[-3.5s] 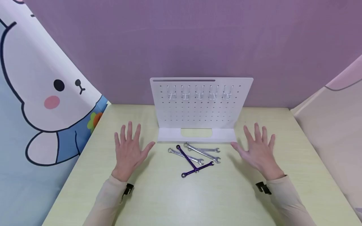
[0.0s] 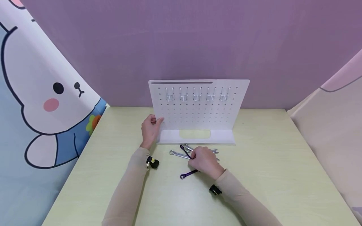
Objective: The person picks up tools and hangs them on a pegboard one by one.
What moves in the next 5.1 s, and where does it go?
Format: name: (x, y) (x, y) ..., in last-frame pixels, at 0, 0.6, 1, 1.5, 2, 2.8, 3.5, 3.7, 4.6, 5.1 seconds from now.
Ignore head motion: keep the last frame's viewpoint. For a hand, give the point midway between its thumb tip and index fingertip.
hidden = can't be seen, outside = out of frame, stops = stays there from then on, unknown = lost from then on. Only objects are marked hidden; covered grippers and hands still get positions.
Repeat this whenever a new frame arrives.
dark purple combination wrench: (189, 157) (190, 156) (188, 151) (186, 147) (185, 142) (183, 135) (184, 130) (183, 130) (178, 125) (177, 124)
right hand: (190, 164) (190, 159) (187, 155) (185, 151) (184, 146) (182, 137) (183, 132) (181, 130) (176, 126) (175, 124)

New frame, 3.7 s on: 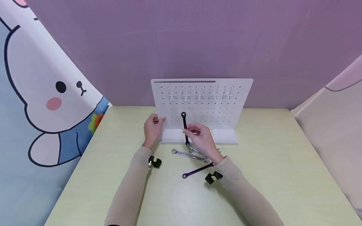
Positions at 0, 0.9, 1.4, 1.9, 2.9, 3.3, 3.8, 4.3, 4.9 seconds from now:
dark purple combination wrench: (186, 129) (180, 125) (179, 123) (177, 120) (175, 119) (174, 117) stops
right hand: (183, 130) (178, 125) (177, 124) (175, 121) (173, 120) (172, 117) (171, 116) stops

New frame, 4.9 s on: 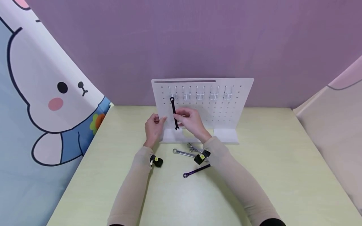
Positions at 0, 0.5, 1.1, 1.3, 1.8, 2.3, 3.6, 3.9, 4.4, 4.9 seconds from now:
right hand: (173, 114) (173, 111) (173, 110) (173, 109) (173, 110) (173, 109) (178, 122) (180, 126) (182, 132) (186, 138)

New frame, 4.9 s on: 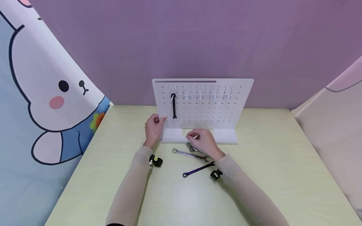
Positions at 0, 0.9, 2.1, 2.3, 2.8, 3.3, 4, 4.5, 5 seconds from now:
large silver combination wrench: (204, 153) (204, 153) (205, 154) (204, 153) (205, 153) (204, 152) (205, 142) (204, 139) (204, 137)
right hand: (185, 137) (193, 146) (202, 156) (202, 157) (203, 156) (202, 154) (204, 145) (203, 140) (202, 137)

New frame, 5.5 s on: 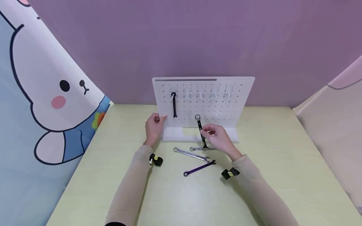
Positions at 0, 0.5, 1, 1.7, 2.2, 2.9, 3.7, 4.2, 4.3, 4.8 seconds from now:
large silver combination wrench: (201, 132) (199, 129) (198, 128) (192, 124) (189, 118) (189, 116) (188, 114) (188, 113) stops
right hand: (200, 131) (197, 128) (195, 125) (189, 121) (187, 114) (187, 111) (187, 109) stops

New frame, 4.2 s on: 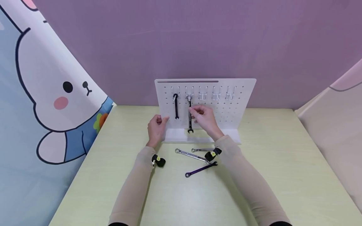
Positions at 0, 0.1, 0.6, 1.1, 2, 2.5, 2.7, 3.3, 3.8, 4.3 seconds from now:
right hand: (188, 109) (188, 109) (189, 108) (188, 108) (188, 108) (188, 108) (188, 108) (188, 109) (189, 115) (189, 131)

